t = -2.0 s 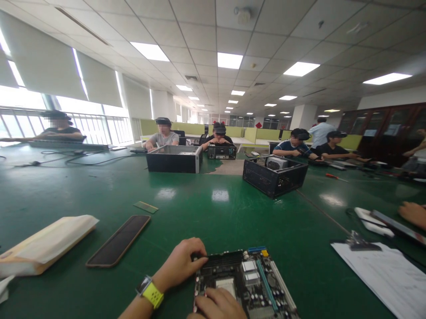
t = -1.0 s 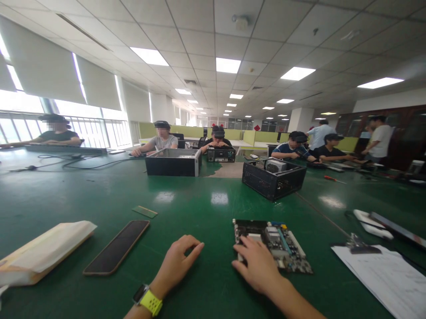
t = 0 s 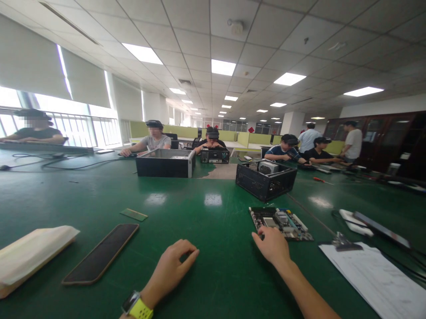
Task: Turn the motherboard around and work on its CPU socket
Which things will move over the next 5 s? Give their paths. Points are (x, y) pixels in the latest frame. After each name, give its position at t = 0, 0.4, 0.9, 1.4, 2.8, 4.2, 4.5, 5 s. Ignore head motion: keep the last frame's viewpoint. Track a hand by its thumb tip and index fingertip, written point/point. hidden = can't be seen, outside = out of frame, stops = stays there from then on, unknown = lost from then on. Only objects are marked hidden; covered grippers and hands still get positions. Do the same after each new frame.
black computer motherboard: (279, 222) (239, 262) (229, 271) (221, 288) stops
left hand: (199, 251)/(197, 258) (204, 258)/(207, 246) (204, 275)/(208, 238) (198, 257)/(201, 257) (189, 258)/(195, 258) (189, 257)/(193, 258) (185, 261)/(193, 257) (183, 240)/(187, 239)
right hand: (255, 232)/(260, 237) outside/(194, 299) (233, 242)/(232, 234) (232, 254)/(227, 255) (231, 254)/(226, 257) (232, 254)/(226, 256) (231, 254)/(225, 255) (209, 274)/(208, 260)

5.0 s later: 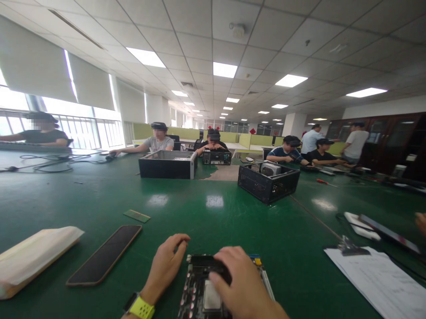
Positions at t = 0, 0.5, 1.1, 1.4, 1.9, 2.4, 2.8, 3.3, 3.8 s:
black computer motherboard: (225, 292) (256, 251) (277, 222) (260, 244) (228, 281) (227, 289) stops
left hand: (186, 242)/(190, 241) (185, 242)/(189, 242) (189, 247)/(192, 246) (192, 248)/(194, 247) (201, 262)/(203, 237) (194, 260)/(198, 259) stops

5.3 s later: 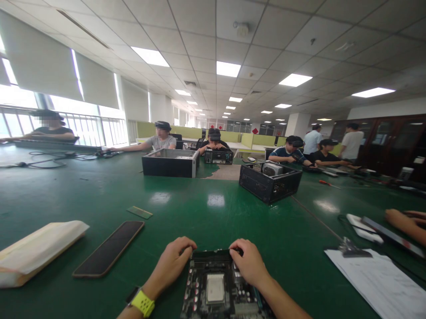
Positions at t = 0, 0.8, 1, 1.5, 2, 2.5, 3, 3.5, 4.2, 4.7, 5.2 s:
black computer motherboard: (226, 286) (226, 286) (226, 286) (226, 286) (232, 280) (275, 223) (253, 251) (239, 268) (227, 294) stops
left hand: (191, 248)/(197, 252) (192, 250)/(196, 254) (193, 250)/(197, 253) (195, 246)/(196, 251) (192, 243)/(192, 248) (193, 244)/(193, 249) (194, 245)/(195, 251) (200, 256)/(204, 242) (200, 262)/(201, 265) (196, 263)/(199, 264) (192, 265)/(197, 263)
right hand: (234, 250)/(230, 253) (233, 251)/(230, 253) (232, 252)/(229, 251) (228, 254)/(227, 246) (187, 307)/(186, 287) (258, 231)/(260, 233) (229, 266)/(230, 264) (242, 243)/(241, 235) (234, 258)/(227, 259) stops

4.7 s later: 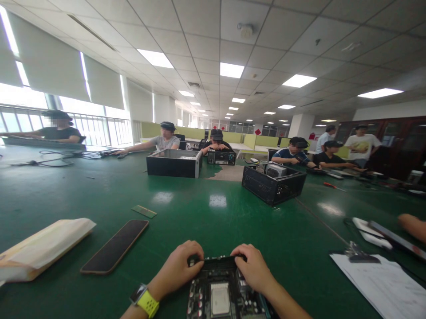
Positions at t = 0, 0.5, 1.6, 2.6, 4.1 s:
black computer motherboard: (230, 295) (231, 295) (242, 279) (250, 261) (231, 286)
left hand: (200, 263)/(203, 265) (196, 265)/(201, 263) (195, 249)/(199, 247) (199, 251)/(203, 249) (201, 253)/(203, 257)
right hand: (240, 259)/(232, 259) (238, 261)/(231, 259) (203, 306)/(199, 286) (220, 290)/(216, 278) (238, 252)/(231, 252)

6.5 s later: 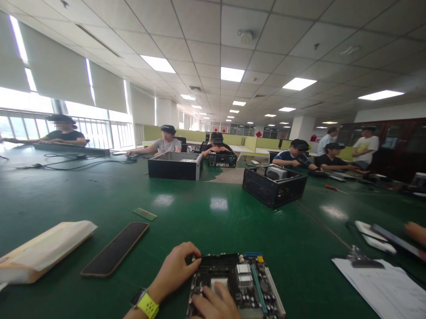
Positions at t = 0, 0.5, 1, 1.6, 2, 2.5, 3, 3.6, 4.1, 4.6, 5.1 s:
black computer motherboard: (233, 288) (234, 289) (234, 288) (292, 234) (277, 245) (228, 287) (226, 290) stops
left hand: (199, 259)/(199, 260) (200, 258)/(200, 260) (197, 244)/(199, 249) (196, 246)/(198, 250) (198, 247)/(200, 253) (206, 266)/(209, 245) (200, 263)/(204, 259) (196, 258)/(202, 256) (194, 260)/(202, 255) stops
right hand: outside outside/(186, 315) outside (270, 237)/(271, 239) (246, 250)/(254, 260) (232, 254)/(233, 235) (238, 256)/(232, 256) stops

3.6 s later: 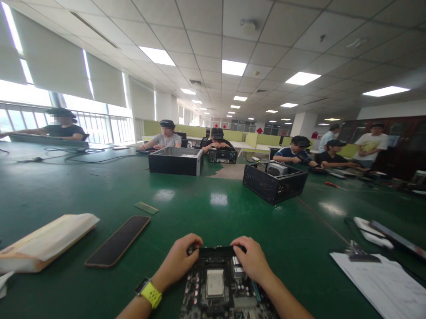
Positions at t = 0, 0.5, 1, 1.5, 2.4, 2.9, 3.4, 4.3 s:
left hand: (197, 251)/(203, 249) (195, 252)/(203, 247) (193, 253)/(202, 246) (193, 254)/(201, 248) (194, 253)/(202, 248) (194, 253)/(202, 248) (194, 253)/(202, 248) (193, 243)/(197, 240)

